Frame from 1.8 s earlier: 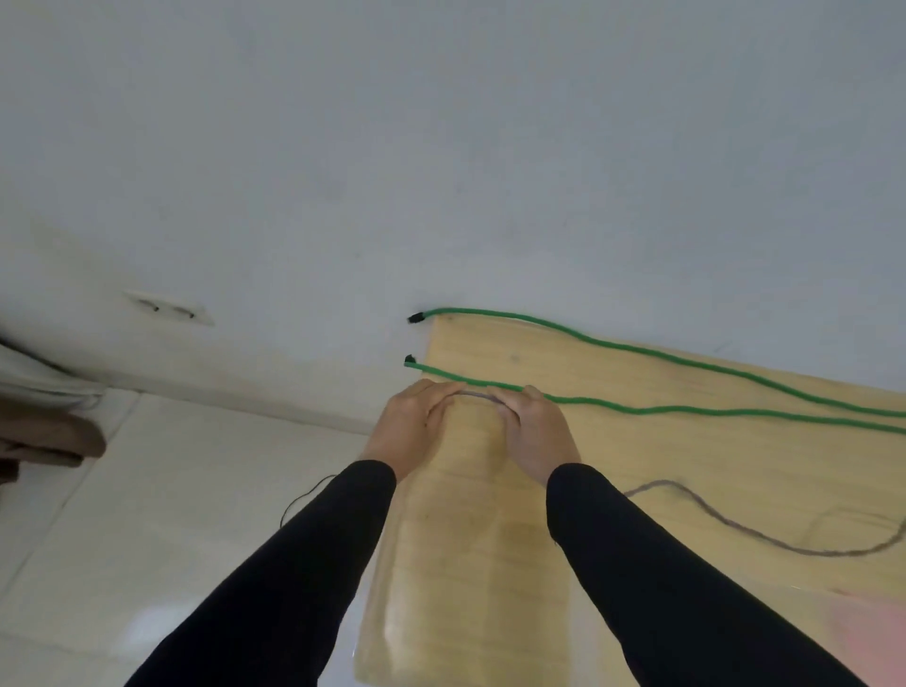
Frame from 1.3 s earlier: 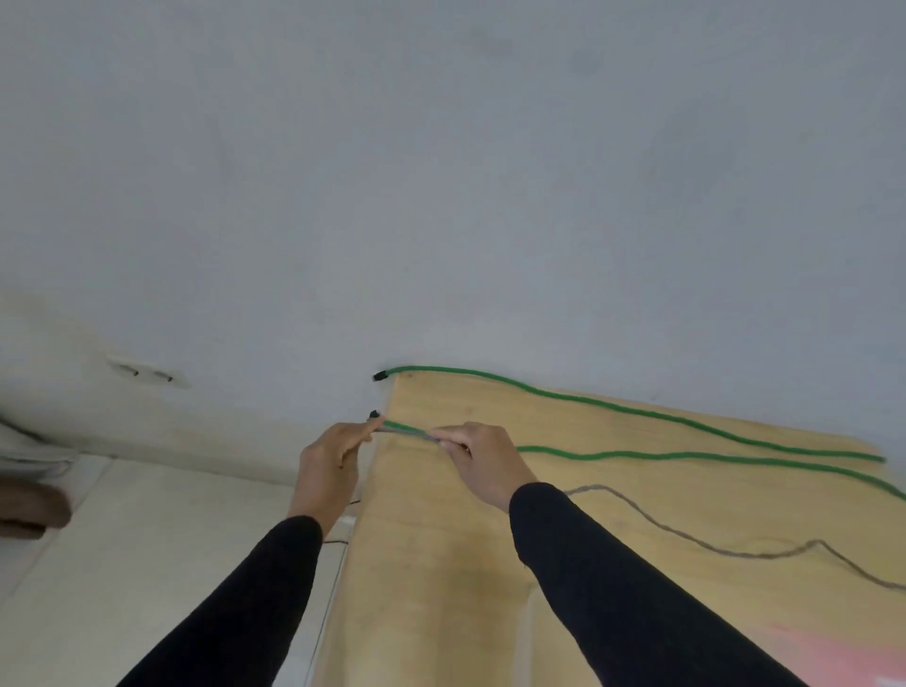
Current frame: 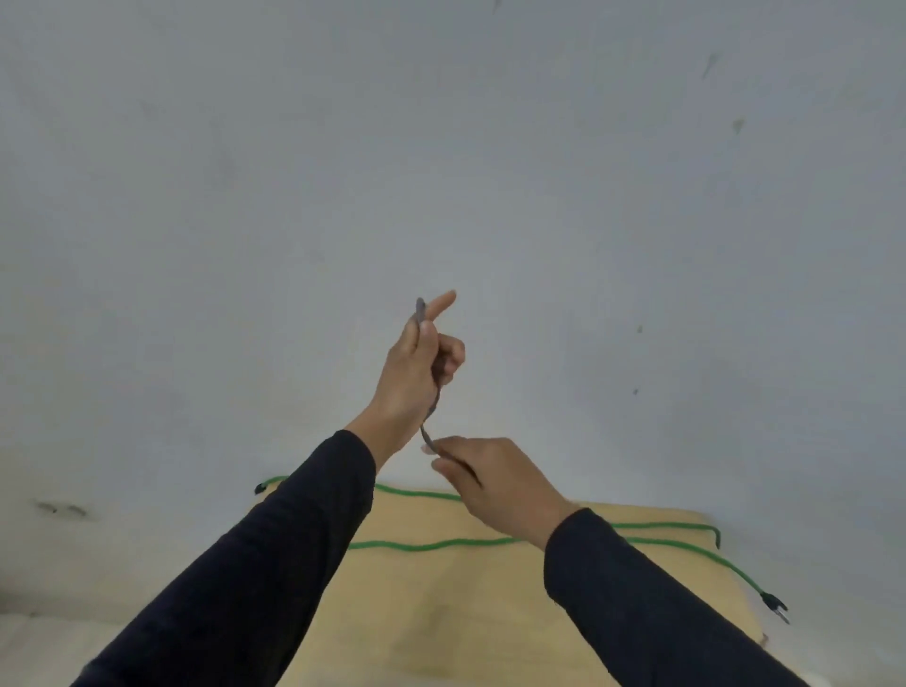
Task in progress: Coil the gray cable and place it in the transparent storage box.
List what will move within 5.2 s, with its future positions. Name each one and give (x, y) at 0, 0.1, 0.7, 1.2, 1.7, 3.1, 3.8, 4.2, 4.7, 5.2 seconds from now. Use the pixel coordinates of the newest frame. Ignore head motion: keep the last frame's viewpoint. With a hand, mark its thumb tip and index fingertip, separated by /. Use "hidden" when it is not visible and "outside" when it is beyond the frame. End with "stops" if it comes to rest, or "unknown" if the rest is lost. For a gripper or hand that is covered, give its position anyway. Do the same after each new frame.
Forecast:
gray cable: (429, 432) (452, 430) (457, 305) (441, 392) (444, 266) (418, 367) (367, 277) (431, 370) (447, 374) (432, 422)
left hand: (430, 315)/(458, 296) (456, 351)/(485, 338) (411, 271)/(465, 247) (435, 366)/(475, 369) (379, 229)/(437, 198) (418, 351)/(468, 374) (363, 257)/(410, 249) (423, 325)/(438, 398) (415, 332)/(435, 317) (410, 360)/(436, 363)
right hand: (436, 455)/(423, 441) (455, 436)/(444, 428) (465, 368)/(442, 391) (443, 385)/(442, 383) (436, 373)/(416, 402) (447, 337)/(453, 339) (375, 422)/(372, 435) (422, 373)/(434, 348) (473, 316)/(454, 332) (491, 341)/(482, 349)

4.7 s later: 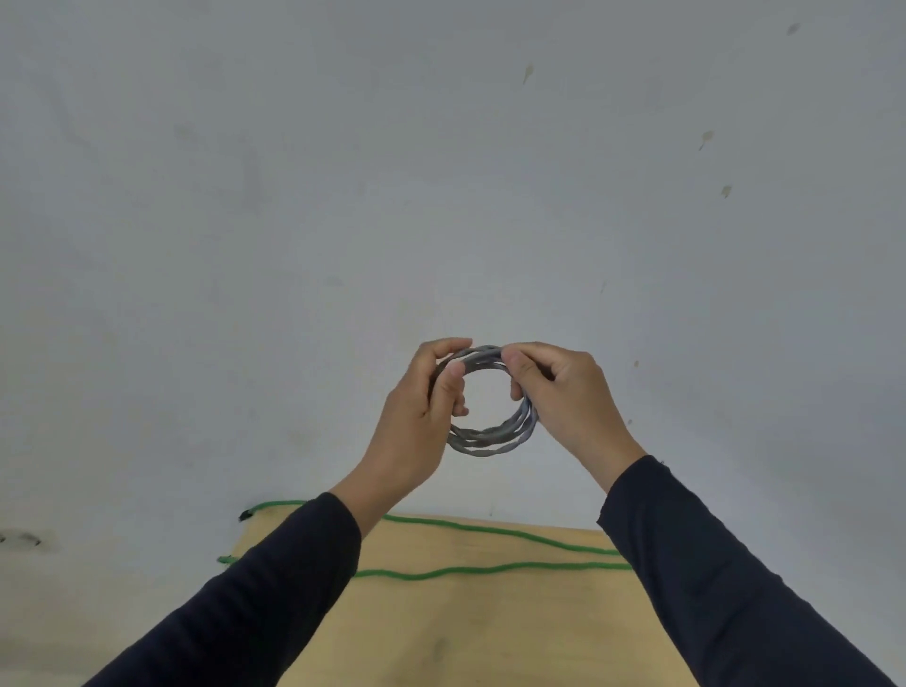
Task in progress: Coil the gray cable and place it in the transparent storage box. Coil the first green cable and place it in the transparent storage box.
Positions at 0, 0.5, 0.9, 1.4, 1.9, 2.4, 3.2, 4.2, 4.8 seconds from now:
gray cable: (486, 401) (466, 447) (474, 425) (458, 437) (413, 659) outside outside outside hidden
green cable with black plugs: (498, 569) (498, 569) (498, 569) (498, 569) (498, 569) (498, 569) (498, 569) (498, 569) (459, 570)
left hand: (458, 361)/(474, 347) (445, 387)/(472, 390) (450, 375)/(476, 369) (426, 398)/(449, 398) (384, 612)/(409, 605) outside outside (230, 566)/(243, 540) (225, 520)/(239, 522)
right hand: (509, 348)/(490, 361) (522, 372)/(512, 378) (508, 378)/(490, 388) (483, 422)/(480, 385) (439, 640)/(439, 599) outside outside (281, 572)/(287, 543) (279, 534)/(261, 512)

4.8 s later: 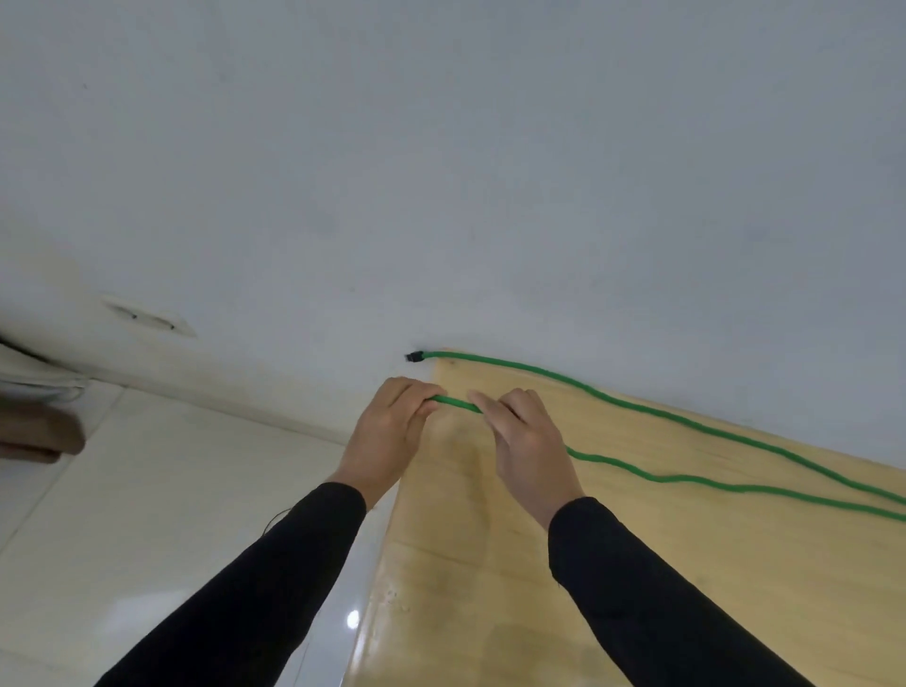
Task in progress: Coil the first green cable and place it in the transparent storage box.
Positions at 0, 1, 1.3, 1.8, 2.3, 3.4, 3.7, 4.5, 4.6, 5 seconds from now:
green cable with black plugs: (687, 477) outside outside outside outside (879, 272) outside (877, 222) (867, 321) (896, 306)
left hand: (430, 396)/(440, 393) outside outside unknown
right hand: (499, 423)/(475, 390) outside outside outside outside unknown

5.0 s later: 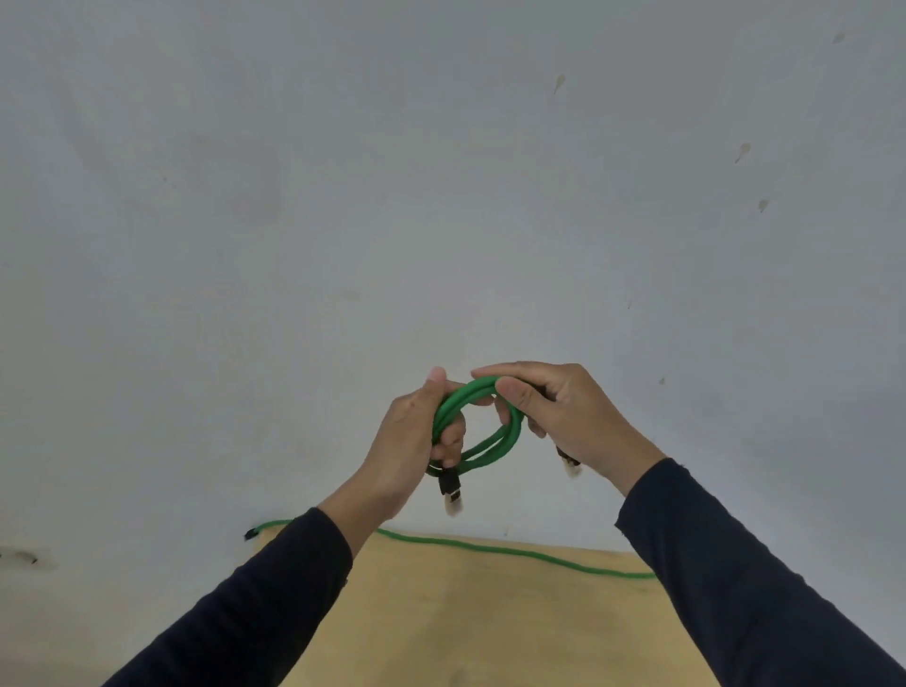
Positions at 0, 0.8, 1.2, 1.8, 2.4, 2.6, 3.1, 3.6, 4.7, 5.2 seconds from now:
green cable with black plugs: (476, 425) (477, 427) (472, 435) (477, 447) (461, 415) (465, 416) (484, 550) outside outside outside
left hand: (440, 367)/(487, 403) (447, 382)/(485, 384) (450, 392)/(483, 390) (457, 402)/(486, 397) (427, 373)/(454, 366) (429, 374)/(459, 368) (459, 504)/(478, 490) outside outside (327, 661)/(326, 648)
right hand: (498, 378)/(471, 372) (518, 376)/(501, 371) (510, 380)/(494, 375) (506, 386)/(492, 382) (493, 388)/(470, 392) (480, 394)/(482, 359) (520, 522)/(513, 492) outside outside (426, 659)/(432, 611)

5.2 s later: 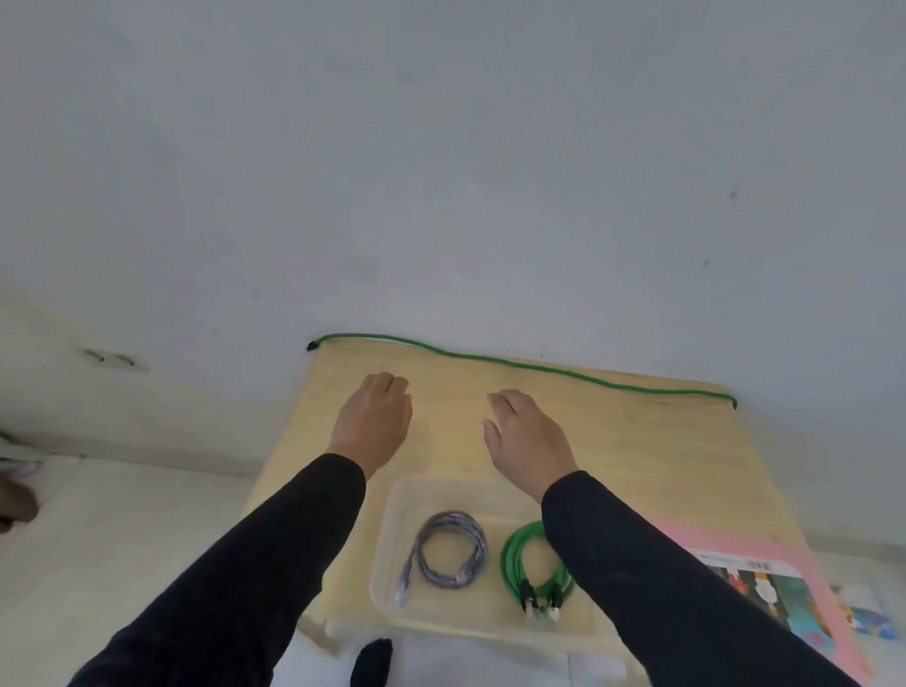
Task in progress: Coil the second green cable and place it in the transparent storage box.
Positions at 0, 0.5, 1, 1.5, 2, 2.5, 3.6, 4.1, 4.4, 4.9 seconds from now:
green cable with black plugs: (524, 365) (524, 365) (503, 364) (522, 348) (512, 234) (652, 302) (565, 179) (483, 173) (520, 218) (542, 215)
left hand: (401, 417)/(400, 408) (340, 335)/(344, 318) (345, 334)/(354, 329) (379, 276)/(392, 285) (476, 168)/(503, 168) (547, 180)/(576, 184) (554, 126)/(622, 150) (499, 86)/(521, 90) (529, 163)/(558, 204) (526, 133)/(552, 141)
right hand: (486, 414)/(489, 386) (391, 337)/(392, 317) (390, 345)/(382, 334) (426, 261)/(417, 252) (532, 269)/(518, 237) (549, 201)/(532, 193) (604, 97)/(593, 106) (496, 217)/(484, 225) (544, 161)/(547, 130) (563, 121)/(543, 138)

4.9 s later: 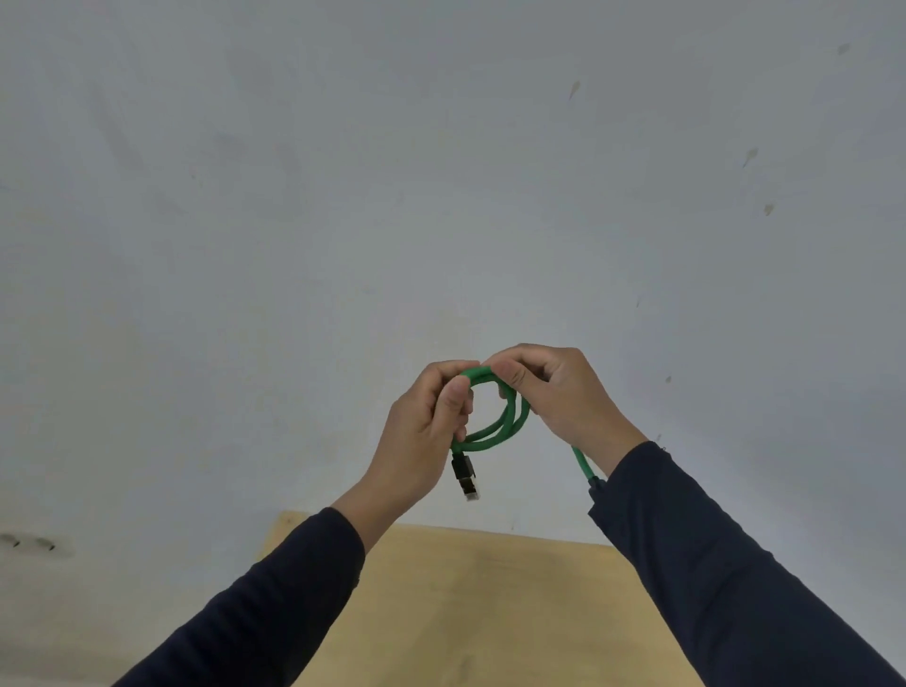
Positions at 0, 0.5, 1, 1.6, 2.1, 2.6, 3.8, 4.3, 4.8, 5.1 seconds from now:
green cable with black plugs: (491, 409) (458, 396) (480, 413) (482, 422) (459, 402) (456, 403) outside outside outside outside
left hand: (459, 370)/(484, 372) (421, 353)/(452, 354) (452, 376)/(478, 381) (459, 384)/(489, 388) (420, 370)/(449, 373) (416, 377)/(448, 373) outside outside outside outside
right hand: (492, 358)/(477, 368) (513, 378)/(490, 354) (534, 345)/(520, 334) (530, 346)/(515, 334) (493, 395)/(473, 390) (479, 391)/(484, 347) outside outside outside outside

